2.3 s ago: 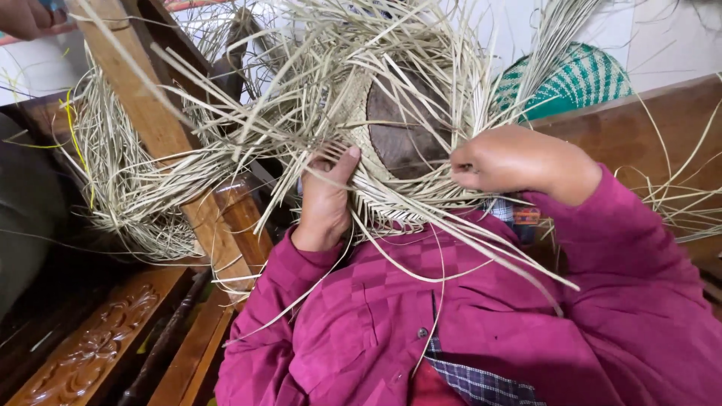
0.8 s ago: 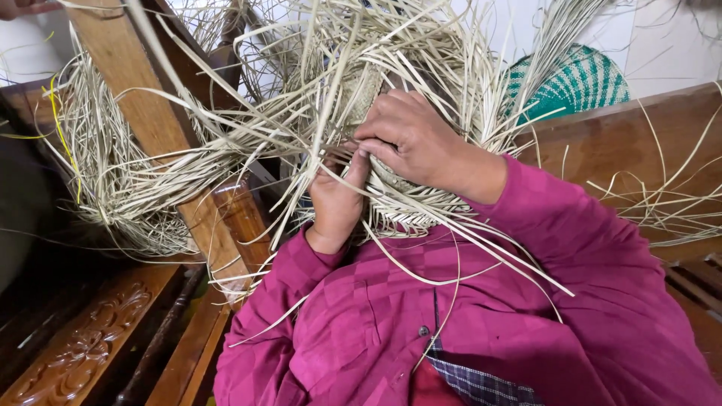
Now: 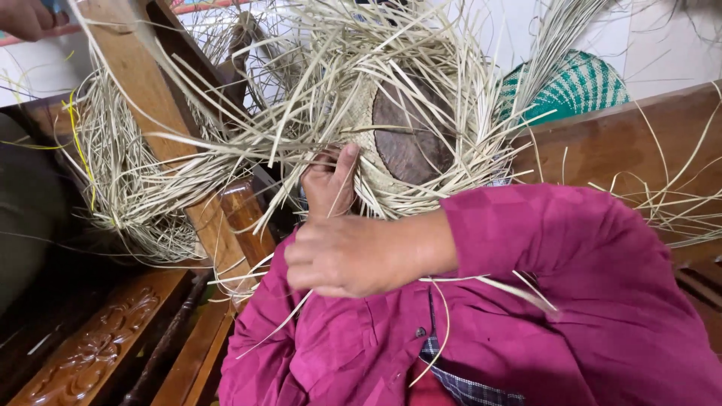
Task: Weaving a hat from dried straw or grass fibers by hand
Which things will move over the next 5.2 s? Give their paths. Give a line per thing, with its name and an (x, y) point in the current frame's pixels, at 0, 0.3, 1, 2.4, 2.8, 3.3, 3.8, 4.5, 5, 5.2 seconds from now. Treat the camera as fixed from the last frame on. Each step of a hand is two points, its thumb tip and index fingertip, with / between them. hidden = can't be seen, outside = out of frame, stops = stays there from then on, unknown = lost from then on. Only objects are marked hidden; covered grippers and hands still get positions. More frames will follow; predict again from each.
partly woven straw hat on a dark form: (406, 133) (405, 136) (407, 135) (409, 131) (407, 133) (400, 129) (399, 130) (392, 130) stops
left hand: (353, 150)/(352, 160) (338, 154)/(349, 179) (365, 164)/(351, 171) (256, 268)/(272, 282) (321, 274)/(307, 244) (338, 169)/(343, 173) (347, 170)/(357, 172) (348, 174)/(355, 180) (348, 167)/(353, 171) (348, 166)/(355, 168)
right hand: (306, 286)/(305, 285) (290, 332)/(293, 326) (289, 332)/(294, 325) (447, 146)/(435, 133) (409, 155)/(401, 140) (384, 152)/(387, 140) (388, 169)/(382, 140) (347, 162)/(339, 156) (363, 183)/(363, 173) (325, 170)/(324, 156)

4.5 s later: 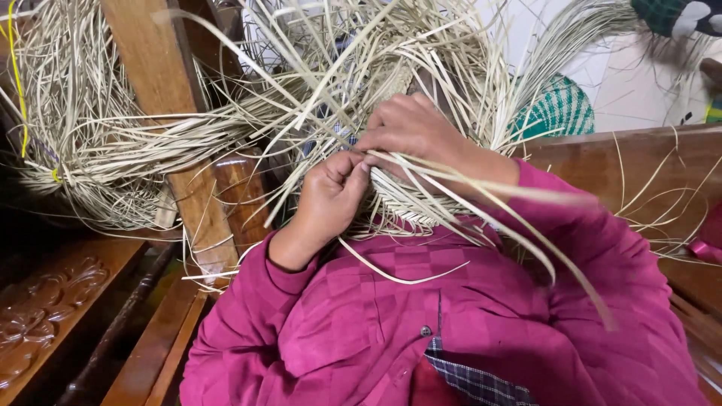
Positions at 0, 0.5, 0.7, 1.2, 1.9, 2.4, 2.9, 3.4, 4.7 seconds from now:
left hand: (365, 164)/(372, 172) (365, 157)/(368, 161) (365, 156)/(371, 158) (365, 155)/(368, 156) (370, 152)/(371, 156) (370, 150)/(370, 151) (372, 145)/(374, 148) (378, 144)/(376, 148) (369, 141)/(369, 147)
right hand: (366, 151)/(357, 143) (388, 178)/(386, 167) (350, 158)/(348, 142) (364, 147)/(363, 138) (362, 143)/(360, 143) (369, 148)/(377, 140) (388, 160)/(389, 157) (394, 161)/(389, 163) (390, 140)/(386, 140)

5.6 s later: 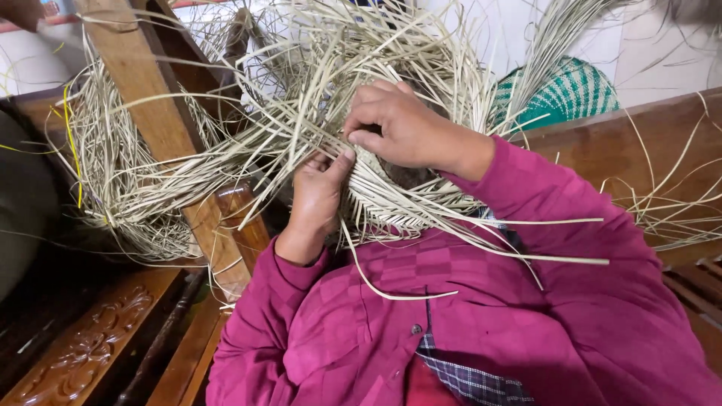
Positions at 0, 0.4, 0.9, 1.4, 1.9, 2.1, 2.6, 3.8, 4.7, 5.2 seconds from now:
left hand: (354, 145)/(349, 135) (352, 146)/(343, 144) (354, 157)/(341, 158) (353, 156)/(340, 147) (349, 152)/(341, 149) (355, 150)/(350, 144) (352, 149)/(353, 136) (352, 151)/(349, 138) (353, 151)/(349, 133) (352, 159)/(356, 154)
right hand: (350, 138)/(354, 136) (354, 144)/(349, 140) (349, 145)/(346, 144) (350, 147)/(346, 139) (351, 152)/(345, 138) (351, 149)/(355, 142) (363, 145)/(358, 138) (374, 127)/(363, 125) (374, 135)/(360, 134) (366, 158)/(350, 147)

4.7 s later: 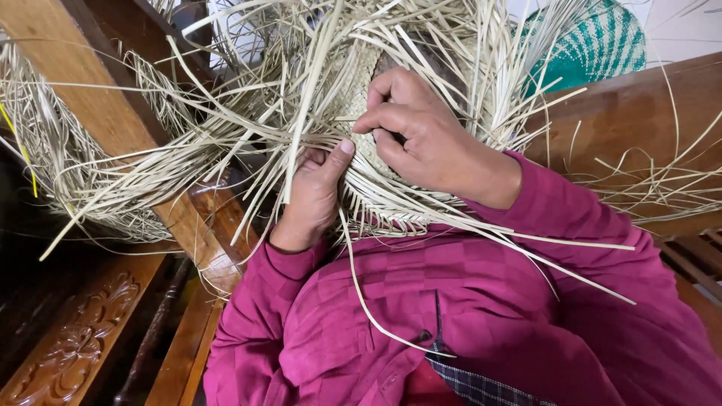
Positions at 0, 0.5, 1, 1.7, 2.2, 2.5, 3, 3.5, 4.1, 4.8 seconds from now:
partly woven straw hat on a dark form: (404, 113) (402, 117) (401, 118) (409, 129) (406, 124) (394, 131) (391, 128) (394, 127) (399, 130) (401, 124)
left hand: (349, 141)/(344, 116) (348, 147)/(352, 138) (341, 167)/(351, 142) (345, 140)/(346, 161) (328, 158)/(331, 162) (331, 154)/(343, 161) (336, 157)/(349, 157) (335, 158)/(346, 163) (338, 152)/(345, 158) (336, 153)/(339, 163)
right hand: (376, 129)/(358, 129) (365, 152)/(346, 142) (355, 148)/(341, 140) (298, 320)/(305, 312) (280, 400)/(266, 394) (363, 164)/(346, 150) (344, 159)/(333, 158) (347, 167)/(340, 166) (343, 171)/(343, 161) (336, 157)/(331, 149)

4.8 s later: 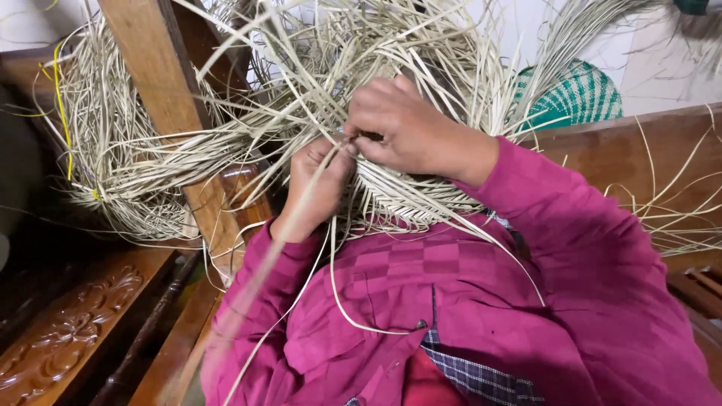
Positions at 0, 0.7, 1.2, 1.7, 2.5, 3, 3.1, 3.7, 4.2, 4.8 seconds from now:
left hand: (353, 149)/(355, 158) (356, 147)/(360, 150) (357, 142)/(360, 145) (360, 143)/(362, 146) (361, 135)/(357, 134) (382, 129)/(366, 128) (372, 130)/(355, 122) (372, 139)/(358, 153) (370, 131)/(358, 126) (367, 136)/(369, 130)
right hand: (355, 146)/(351, 140) (341, 121)/(345, 124) (359, 146)/(364, 142) (338, 127)/(336, 122) (384, 158)/(394, 157) (408, 176)/(398, 182) (408, 187)/(402, 191) (478, 199)/(460, 204) (421, 139)/(404, 139) (383, 113)/(377, 89)

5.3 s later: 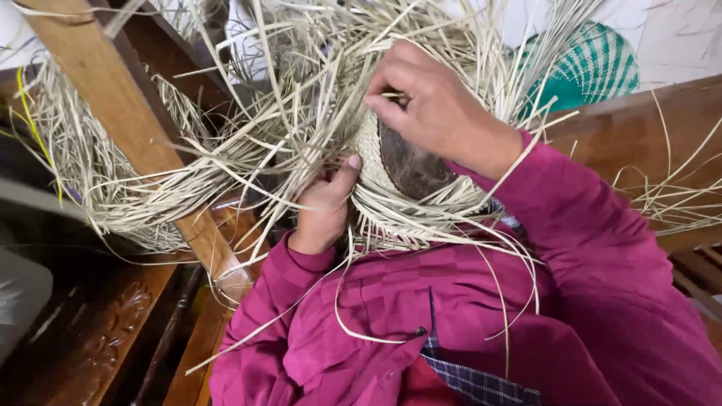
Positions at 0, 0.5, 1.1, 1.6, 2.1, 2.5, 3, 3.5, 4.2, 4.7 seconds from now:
partly woven straw hat on a dark form: (408, 141) (403, 133) (404, 126) (406, 130) stops
left hand: (356, 159)/(354, 144) (365, 164)/(357, 160) (368, 170)/(362, 173) (370, 167)/(361, 149) (357, 181)/(359, 161) (365, 180)/(359, 182) (362, 146)/(361, 163) (373, 166)/(353, 205) (360, 152)/(361, 171) (344, 161)/(350, 184)
right hand: (367, 103)/(376, 104) (329, 88)/(347, 77) (333, 61)/(336, 55) (391, 105)/(396, 108) (391, 165)/(391, 160) (380, 186)/(360, 174) (403, 214)/(406, 218) (401, 217)/(413, 222) stops

